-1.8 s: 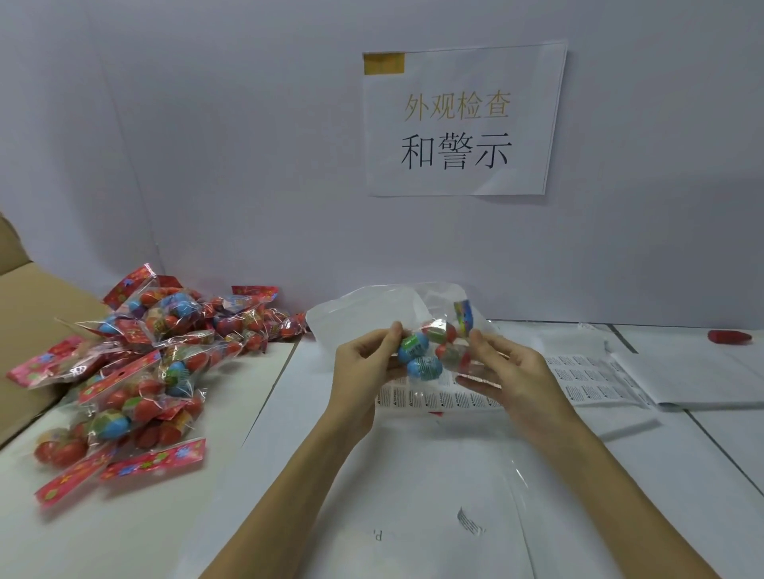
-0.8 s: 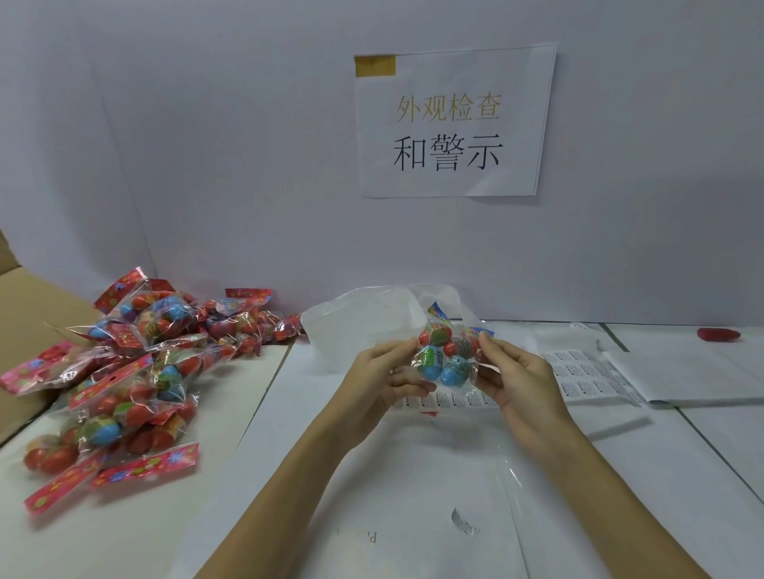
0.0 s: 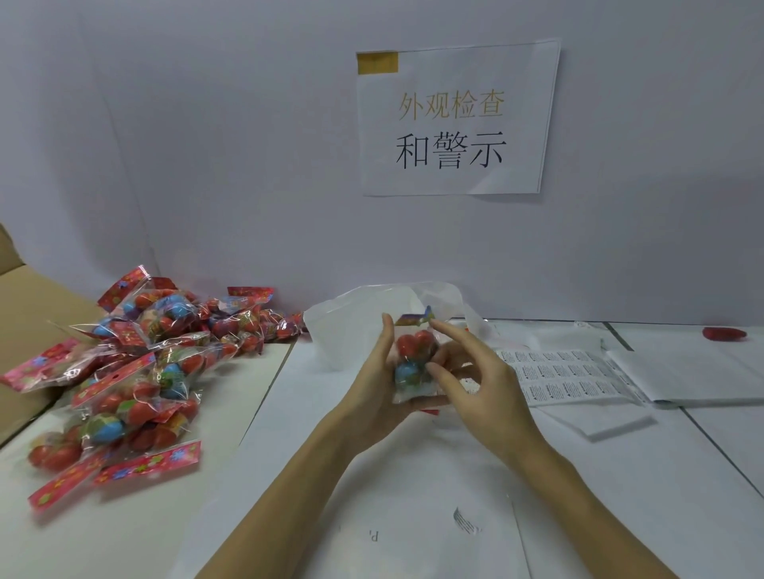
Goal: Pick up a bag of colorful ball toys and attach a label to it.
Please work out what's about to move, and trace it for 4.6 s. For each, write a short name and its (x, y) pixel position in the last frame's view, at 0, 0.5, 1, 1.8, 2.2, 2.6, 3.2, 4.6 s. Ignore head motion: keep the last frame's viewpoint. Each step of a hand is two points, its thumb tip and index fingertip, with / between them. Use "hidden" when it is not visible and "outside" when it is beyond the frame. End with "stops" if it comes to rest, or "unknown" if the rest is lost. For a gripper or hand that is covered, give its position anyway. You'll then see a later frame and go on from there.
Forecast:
bag of toy balls with blue header: (414, 356) (431, 336) (378, 312) (412, 335) (418, 341) (416, 339) (409, 339) (408, 343)
white sheet of printed labels: (519, 378) (519, 378) (507, 385) (523, 387) (521, 388) (520, 392) stops
left hand: (387, 318)/(438, 335) (424, 336)/(411, 314) (373, 329)/(397, 322) (422, 367)/(418, 368) (420, 367)/(418, 369) (422, 372)/(420, 371) (417, 374)/(419, 372) (420, 371)/(421, 377)
right hand: (430, 366)/(431, 322) (449, 351)/(446, 321) (436, 375)/(427, 334) (444, 373)/(438, 364) (443, 375)/(439, 368) (444, 379)/(441, 376) (440, 384)/(438, 380) (440, 386)/(430, 381)

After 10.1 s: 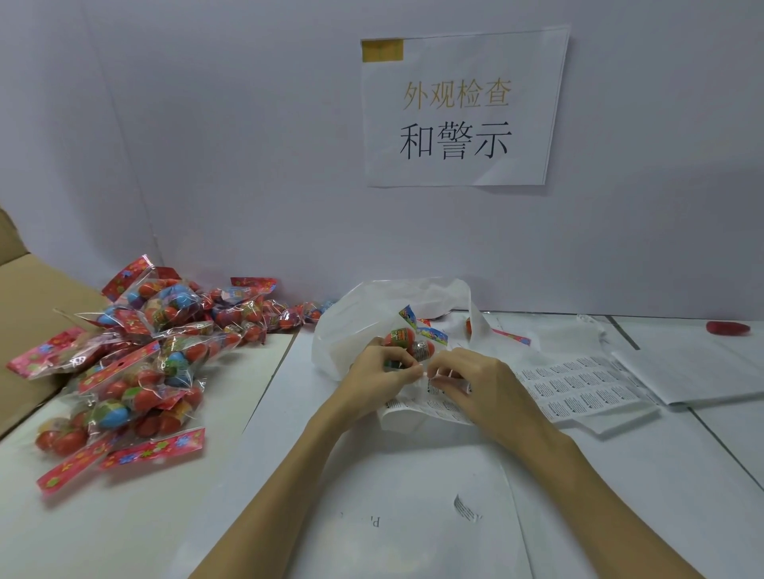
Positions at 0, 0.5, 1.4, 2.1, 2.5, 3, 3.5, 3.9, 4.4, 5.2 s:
bag of toy balls with blue header: (408, 339) (408, 339) (399, 299) (428, 303) (428, 303) (423, 307) (430, 309) (418, 347) (404, 327) (492, 311)
white sheet of printed labels: (523, 393) (520, 392) (501, 407) stops
left hand: (424, 365)/(423, 374) (422, 364)/(423, 370) (417, 325)/(407, 280) (438, 334)/(437, 293) (439, 328)/(437, 295) (437, 329)/(429, 296) (444, 334)/(420, 275) (401, 311)/(404, 314) (397, 312)/(393, 313) (379, 302)/(391, 313)
right hand: (436, 382)/(431, 376) (437, 374)/(435, 376) (463, 324)/(472, 304) (456, 329)/(473, 304) (456, 329)/(470, 307) (464, 319)/(452, 316) (454, 322)/(437, 328) (435, 357)/(435, 356) (443, 361)/(424, 325) (519, 308)/(499, 318)

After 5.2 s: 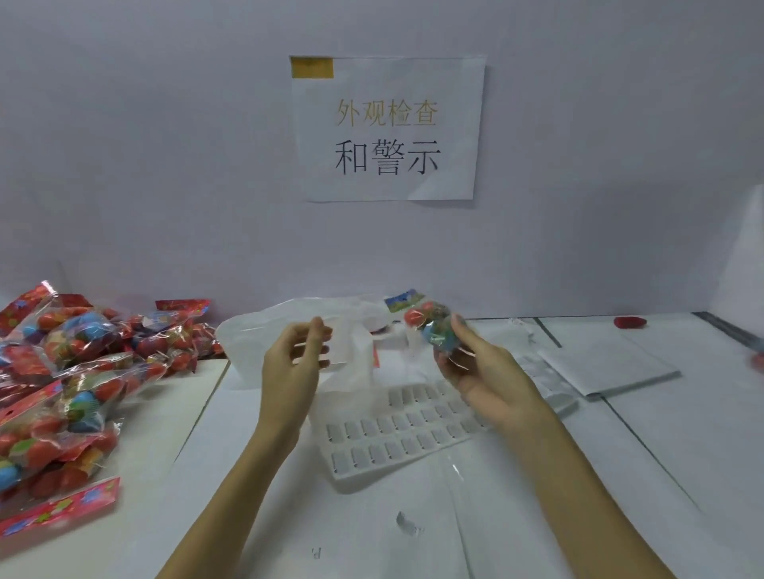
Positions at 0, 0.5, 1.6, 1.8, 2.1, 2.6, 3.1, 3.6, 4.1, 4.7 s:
white sheet of printed labels: (430, 420) (430, 420) (430, 420) (430, 420) (430, 420) (438, 398) (442, 389) (436, 406) stops
bag of toy balls with red header: hidden hidden (207, 327) (212, 336) (244, 333) (224, 314) (363, 353) (377, 371) (364, 373) (365, 379)
left hand: (315, 321)/(329, 330) (306, 323)/(323, 338) (228, 359)/(216, 323) (243, 363)/(236, 343) (254, 355)/(234, 340) (214, 333)/(213, 327) (334, 355)/(338, 343) (365, 378)/(347, 330) (337, 350)/(342, 348) (334, 344)/(334, 362)
right hand: (451, 318)/(434, 328) (548, 288)/(510, 290) (389, 375)/(371, 396) (390, 376)/(374, 398) (391, 376)/(375, 396) (355, 411)/(338, 379) (372, 394)/(372, 384) (392, 349)/(381, 350) (398, 342)/(379, 341) (405, 335)/(380, 334)

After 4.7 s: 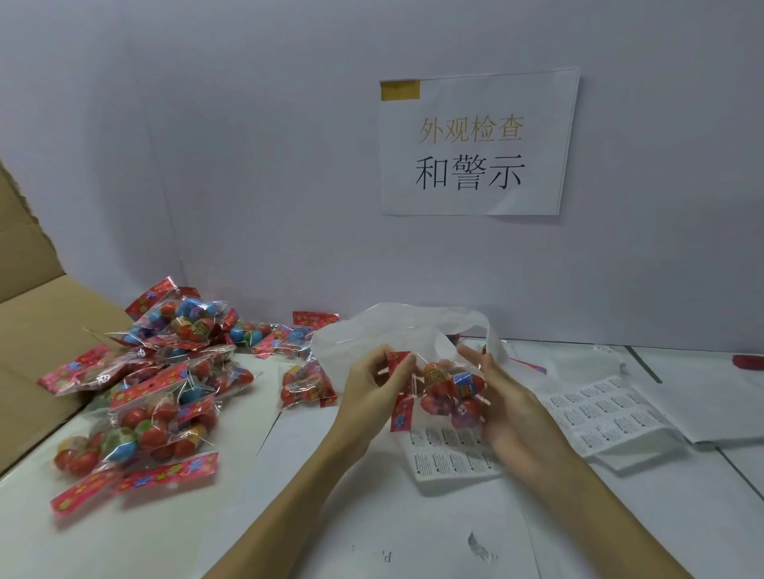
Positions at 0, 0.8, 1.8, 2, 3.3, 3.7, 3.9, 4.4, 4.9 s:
bag of toy balls with red header: (439, 392) (430, 415) (425, 388) (424, 386) (432, 388) (410, 379) (415, 373) (431, 339) (434, 342)
left hand: (411, 354)/(409, 371) (414, 358)/(412, 372) (404, 344)/(411, 348) (400, 342)/(407, 343) (401, 352)/(410, 344) (383, 341)/(392, 333) (381, 327)/(374, 313) (429, 358)/(409, 344) (424, 370)/(409, 347)
right hand: (483, 352)/(456, 348) (465, 366)/(454, 400) (471, 360)/(445, 359) (469, 357)/(443, 360) (466, 362)/(441, 356) (445, 403)/(439, 363) (446, 391)/(447, 354) (450, 385)/(441, 369) (450, 392)/(449, 354)

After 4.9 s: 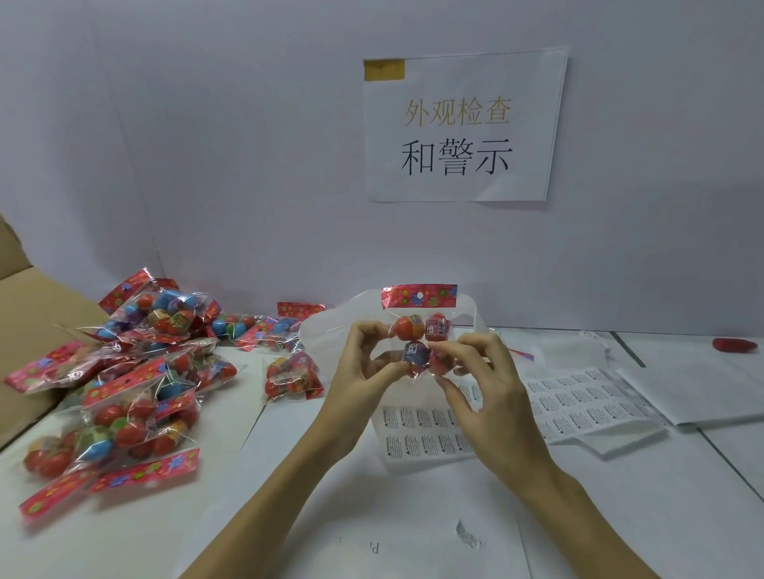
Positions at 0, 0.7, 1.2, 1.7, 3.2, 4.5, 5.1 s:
bag of toy balls with red header: (421, 331) (415, 332) (375, 323) (407, 349) (405, 360) (401, 352) (401, 355)
left hand: (411, 359)/(395, 337) (423, 352)/(382, 289) (374, 354)/(408, 349) (422, 386)/(418, 385) (418, 398)/(421, 404) (424, 398)/(422, 395) (419, 395)/(419, 395)
right hand: (437, 381)/(436, 342) (441, 366)/(425, 350) (448, 400)/(425, 343) (436, 393)/(432, 377) (452, 405)/(441, 403) (437, 404)/(431, 402) (443, 408)/(427, 394)

